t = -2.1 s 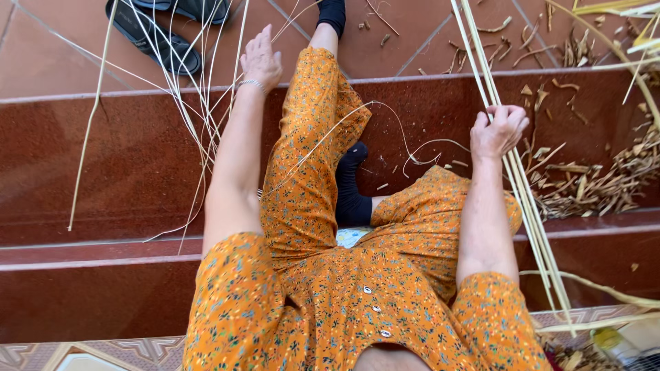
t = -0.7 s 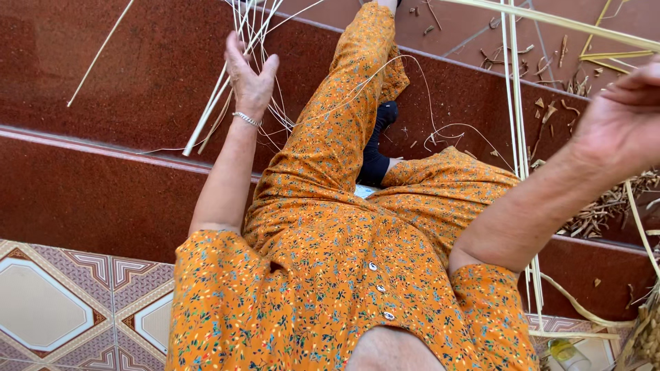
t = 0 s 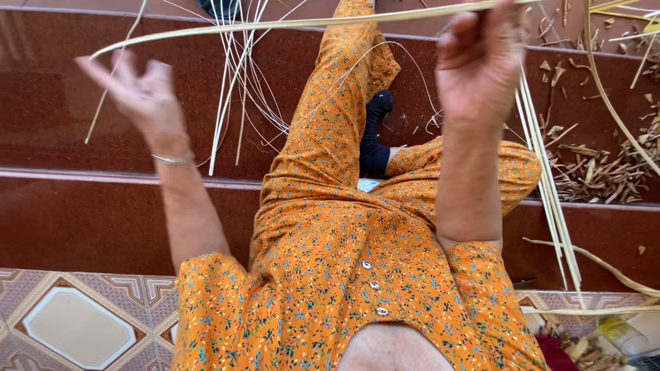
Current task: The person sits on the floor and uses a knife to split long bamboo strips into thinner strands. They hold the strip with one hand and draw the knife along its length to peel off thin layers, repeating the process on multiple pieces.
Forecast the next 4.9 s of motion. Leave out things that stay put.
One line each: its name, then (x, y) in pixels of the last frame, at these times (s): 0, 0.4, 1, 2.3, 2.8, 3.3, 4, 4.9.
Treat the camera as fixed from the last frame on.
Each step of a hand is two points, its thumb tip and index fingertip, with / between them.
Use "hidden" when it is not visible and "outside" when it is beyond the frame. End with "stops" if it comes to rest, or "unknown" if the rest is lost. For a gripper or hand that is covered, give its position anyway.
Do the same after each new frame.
long bamboo strip: (412, 14) (428, 44) (433, 15) outside (376, 85) (457, 109) (423, 82) (359, 128)
thin curly bamboo shaving: (390, 42) (390, 42) (406, 61) hidden hidden hidden (481, 89) (481, 89)
left hand: (161, 67)/(88, 50) (313, 92)/(303, 43) (235, 41)/(265, 36) outside outside outside (377, 104)/(388, 70) (419, 123)/(430, 110)
right hand: (511, 11)/(499, 6) (354, 74)/(346, 60) (380, 61)/(381, 38) (614, 78)/(570, 68) (521, 83)/(497, 95) (574, 102)/(566, 87) (447, 78)/(435, 67) (512, 116)/(514, 108)

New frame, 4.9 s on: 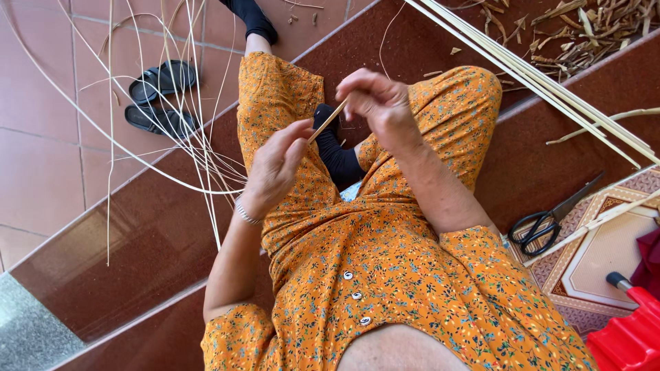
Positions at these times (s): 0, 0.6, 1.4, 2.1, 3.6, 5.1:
long bamboo strip: (242, 191) (252, 92) (205, 160) (185, 169) (193, 164) (195, 163)
knife with wooden handle: hidden (461, 216) (491, 207) (344, 144) (336, 166) (336, 172)
left hand: (299, 146)/(303, 129) (274, 113)/(288, 116) (315, 131)/(318, 131) (328, 157)/(326, 151) (336, 167)/(331, 164) (340, 175)/(332, 173)
right hand: (347, 93)/(341, 88) (515, 179)/(516, 180) (482, 208)/(507, 183) (384, 166)/(356, 155) (374, 178)/(342, 167) (376, 184)/(347, 172)

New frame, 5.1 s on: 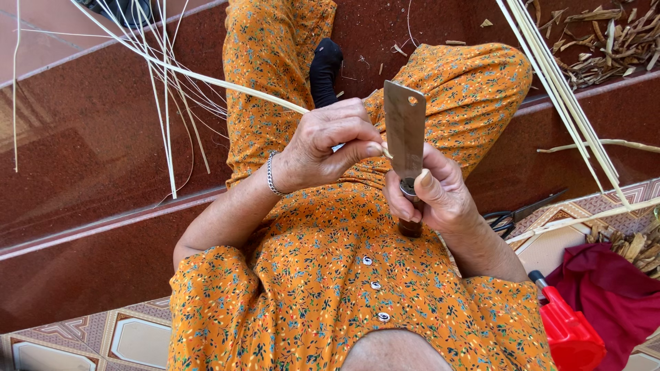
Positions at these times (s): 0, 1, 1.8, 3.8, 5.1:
long bamboo strip: (196, 75) (206, 105) (226, 125) (294, 45) (379, 4)
knife with wooden handle: (406, 157) (428, 137) (419, 129) (527, 22) outside
left hand: (382, 151)/(373, 145) (382, 145)/(378, 128) (393, 137)/(382, 134) outside outside
right hand: (430, 178)/(389, 149) (443, 163)/(400, 128) (442, 145)/(391, 129) (566, 4)/(520, 11) outside

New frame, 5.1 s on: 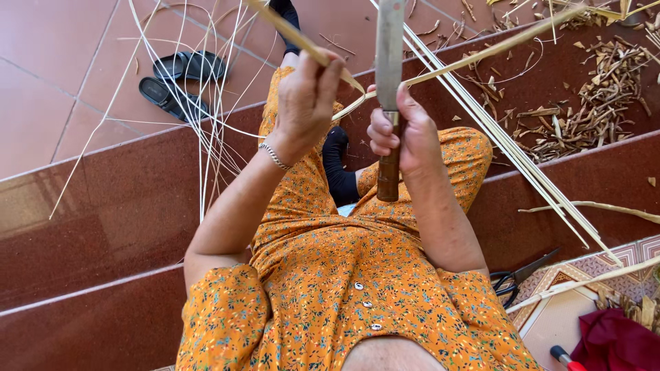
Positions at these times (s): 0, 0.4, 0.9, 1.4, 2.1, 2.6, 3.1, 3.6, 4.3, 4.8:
long bamboo strip: (365, 96) (361, 94) (359, 98) (368, 159) (377, 340) (379, 257) (342, 190) (353, 161) (315, 138) (298, 129)
knife with wooden handle: (389, 93) (425, 93) (432, 91) (429, 140) (457, 169) (483, 195) (411, 113) (399, 90) (422, 74) (497, 90)
left hand: (337, 65)/(335, 63) (276, 72)/(281, 64) (352, 105)/(351, 105) (363, 160)/(353, 159) (267, 291)/(279, 286) (328, 193)/(320, 187) (332, 183)/(326, 183) (315, 150)/(310, 150) (311, 140)/(309, 139) (295, 131)/(290, 131)
right hand: (408, 84)/(374, 91) (446, 81)/(408, 84) (454, 80)/(415, 73) (445, 154)/(397, 157) (388, 339)/(347, 343) (486, 224)/(411, 223) (439, 95)/(390, 104) (418, 73)/(382, 83) (435, 55)/(398, 53) (514, 94)/(455, 86)

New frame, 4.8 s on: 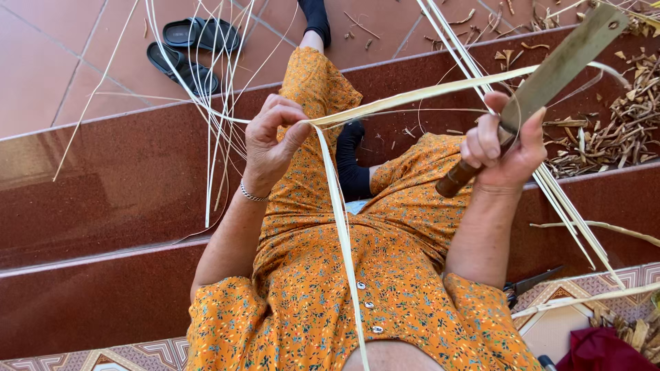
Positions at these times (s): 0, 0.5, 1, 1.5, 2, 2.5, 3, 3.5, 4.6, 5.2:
long bamboo strip: (315, 123) (356, 134) (353, 115) (346, 107) (338, 106) (281, 28) (314, 44) (288, 27) outside (205, 83)
knife with wooden handle: (531, 100) (383, 149) (403, 91) (390, 83) (391, 77) (486, 91) (478, 66) (493, 45) (519, 108) (541, 52)
left hand: (312, 125)/(306, 123) (349, 135)/(342, 133) (335, 119)/(336, 119) (334, 113)/(337, 111) (333, 107)/(334, 109) (280, 34)/(284, 34) (310, 50)/(317, 46) (283, 38)/(294, 44) (215, 5)/(230, 11) (199, 99)/(215, 97)
right hand: (550, 107)/(485, 91) (406, 160)/(371, 134) (422, 95)/(381, 97) (403, 67)/(375, 75) (400, 55)/(378, 63) (494, 71)/(471, 76) (504, 64)/(452, 35) (503, 58)/(480, 36) (536, 103)/(507, 91) (582, 54)/(548, 11)

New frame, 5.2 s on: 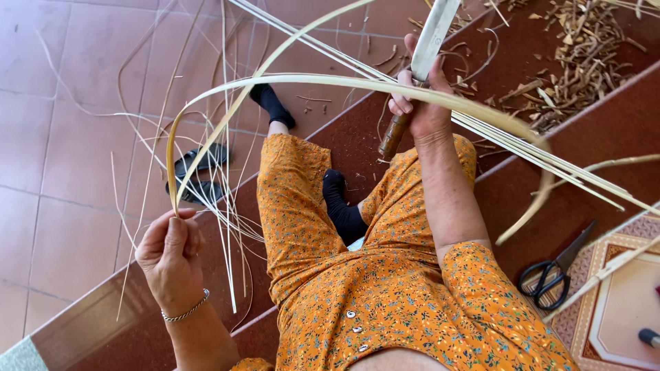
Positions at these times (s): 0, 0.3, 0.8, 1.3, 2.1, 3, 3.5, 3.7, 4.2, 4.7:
long bamboo strip: (176, 209) (221, 191) (286, 177) (295, 224) (328, 283) (295, 218) (315, 190) (315, 193) (305, 188) (318, 182)
knife with wooden handle: (418, 70) (390, 92) (340, 148) (314, 207) (378, 227) (326, 139) (327, 123) (329, 130) (337, 134) (339, 152)
left hand: (176, 222)/(187, 215) (218, 204)/(226, 197) (285, 185)/(284, 176) (284, 228)/(281, 220) (248, 270)/(237, 269) (282, 226)/(278, 224) (279, 200)/(278, 199) (281, 202)/(282, 204) (292, 200)/(294, 199) (302, 191)/(305, 193)
right hand: (444, 59)/(406, 43) (401, 77)/(385, 70) (353, 138)/(316, 142) (330, 217)/(321, 227) (366, 248)/(344, 239) (323, 140)/(319, 141) (324, 125)/(321, 126) (324, 127)/(320, 128) (325, 126)/(327, 129) (321, 141)/(323, 143)

